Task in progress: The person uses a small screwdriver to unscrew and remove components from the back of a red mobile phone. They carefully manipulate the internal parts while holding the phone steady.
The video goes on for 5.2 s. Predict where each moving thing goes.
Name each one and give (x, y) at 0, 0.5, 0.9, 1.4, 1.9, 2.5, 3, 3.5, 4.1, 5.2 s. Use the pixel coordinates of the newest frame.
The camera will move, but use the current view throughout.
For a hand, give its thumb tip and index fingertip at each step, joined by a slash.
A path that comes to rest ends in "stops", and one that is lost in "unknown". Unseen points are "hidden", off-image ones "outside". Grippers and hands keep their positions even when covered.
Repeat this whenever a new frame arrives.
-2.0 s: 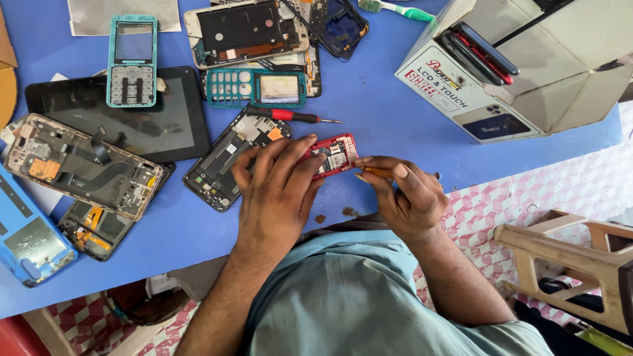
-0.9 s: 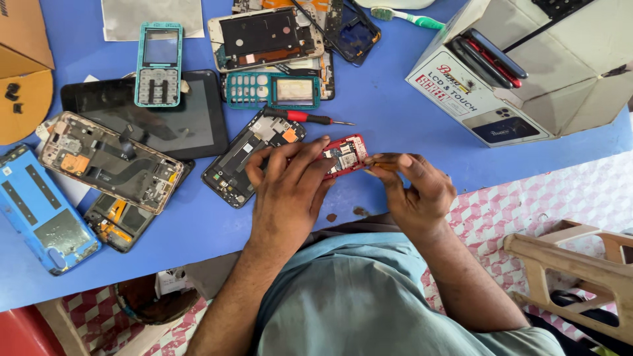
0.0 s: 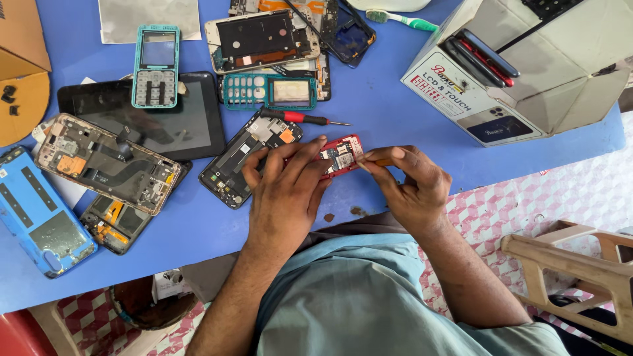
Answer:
small orange screwdriver: (382, 161) (380, 156) (377, 168) (373, 169) (371, 166) (371, 162) (375, 157) (368, 158) (371, 156) (376, 153)
right hand: (367, 163)/(398, 144) (377, 167)/(394, 144) (377, 161)/(381, 154) (382, 159)/(378, 157) (374, 157)/(375, 150) (370, 163)/(378, 151) (377, 156)/(381, 141) (371, 156)/(373, 143) (366, 163)/(377, 144) (362, 156)/(384, 137)

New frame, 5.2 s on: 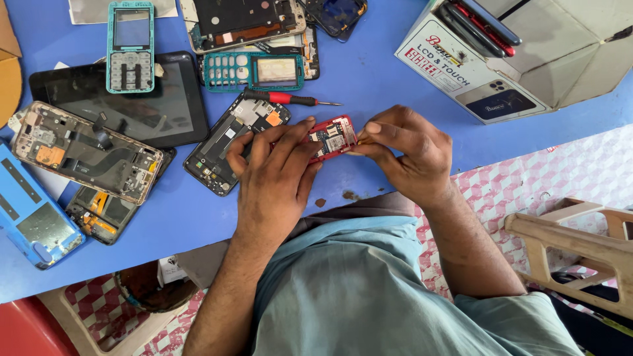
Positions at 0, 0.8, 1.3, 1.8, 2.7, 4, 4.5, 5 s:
right hand: (352, 142)/(373, 121) (357, 162)/(379, 139) (361, 155)/(390, 128) (357, 152)/(383, 136) (348, 157)/(370, 133) (355, 145)/(382, 121) (359, 142)/(379, 120) (361, 141)/(369, 123)

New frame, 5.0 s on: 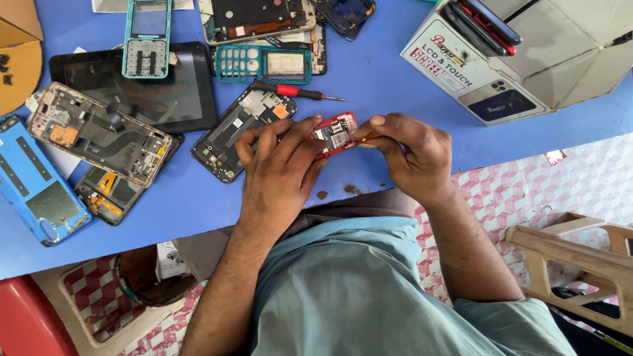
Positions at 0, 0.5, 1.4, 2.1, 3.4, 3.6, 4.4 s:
left hand: (326, 163)/(319, 145) (325, 163)/(317, 145) (317, 169)/(312, 117) (313, 167)/(313, 126) (311, 165)/(316, 130) stops
right hand: (365, 135)/(374, 117) (370, 135)/(375, 118) (364, 137)/(365, 120) (358, 131)/(380, 103) (364, 131)/(371, 116) (361, 136)/(364, 120) (364, 141)/(373, 126)

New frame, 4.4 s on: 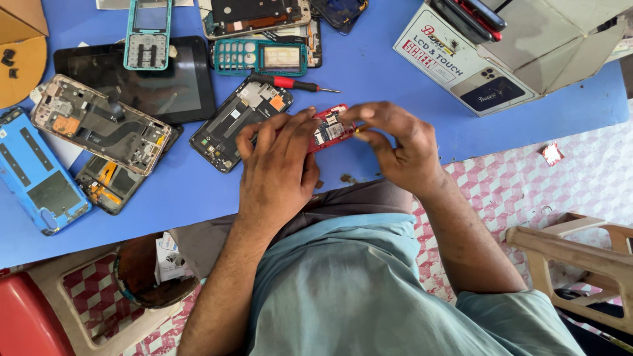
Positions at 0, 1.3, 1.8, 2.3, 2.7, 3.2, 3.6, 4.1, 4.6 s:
small orange screwdriver: (362, 126) (367, 116) (361, 118) (393, 113) (362, 124) (350, 129) (344, 130) (335, 133) (334, 131)
right hand: (358, 130)/(367, 113) (351, 124)/(374, 90) (364, 116)/(367, 101) (388, 126)/(422, 85) (354, 135)/(381, 98) (341, 138)/(365, 104) (334, 138)/(354, 109) (321, 143)/(343, 116) (334, 134)/(339, 111)

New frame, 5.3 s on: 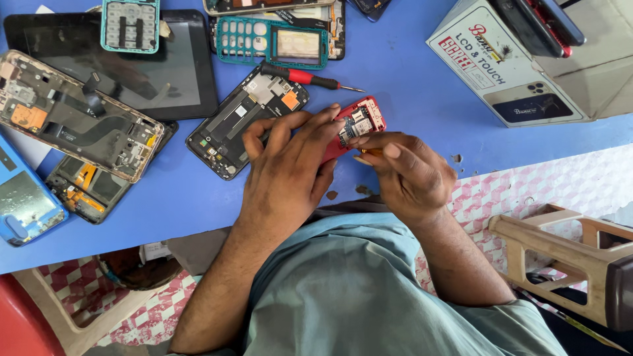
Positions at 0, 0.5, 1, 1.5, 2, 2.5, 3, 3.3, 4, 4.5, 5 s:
small orange screwdriver: (373, 151) (369, 153) (370, 149) (362, 151) (368, 146) (367, 146) (361, 155) (362, 159) (363, 156) (365, 152) (370, 151)
right hand: (365, 148)/(394, 139) (353, 155)/(387, 147) (367, 146)/(385, 133) (351, 148)/(374, 144) (349, 155)/(380, 132) (350, 165)/(380, 136) (357, 148)/(365, 144) (365, 146)/(367, 154) (366, 149)/(369, 145) (358, 170)/(379, 152) (359, 166)/(385, 143)

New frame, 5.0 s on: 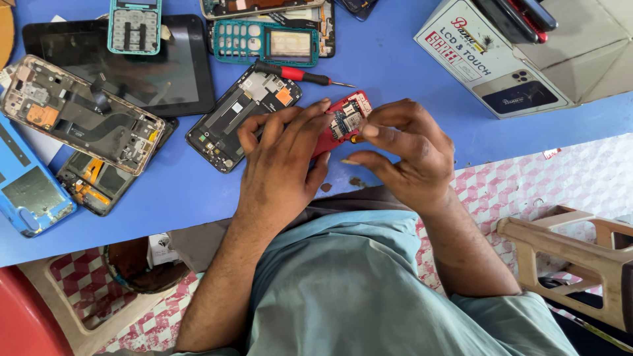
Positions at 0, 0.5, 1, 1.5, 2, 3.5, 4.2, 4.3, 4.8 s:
small orange screwdriver: (359, 137) (353, 134) (354, 131) (363, 129) (366, 133) (363, 133) (361, 134) (367, 126) (370, 121)
left hand: (326, 158)/(327, 116) (326, 158)/(328, 115) (327, 159)/(327, 115) (327, 158)/(328, 117) (328, 158)/(328, 118) (256, 137)/(264, 125) (269, 138)/(269, 134) (285, 138)/(280, 128) (331, 163)/(310, 116)
right hand: (351, 154)/(372, 127) (339, 143)/(358, 116) (336, 136)/(359, 120) (348, 133)/(371, 114) (364, 133)/(372, 116) (346, 134)/(374, 119) (347, 138)/(370, 122) (359, 124)/(379, 97) (360, 127)/(381, 97)

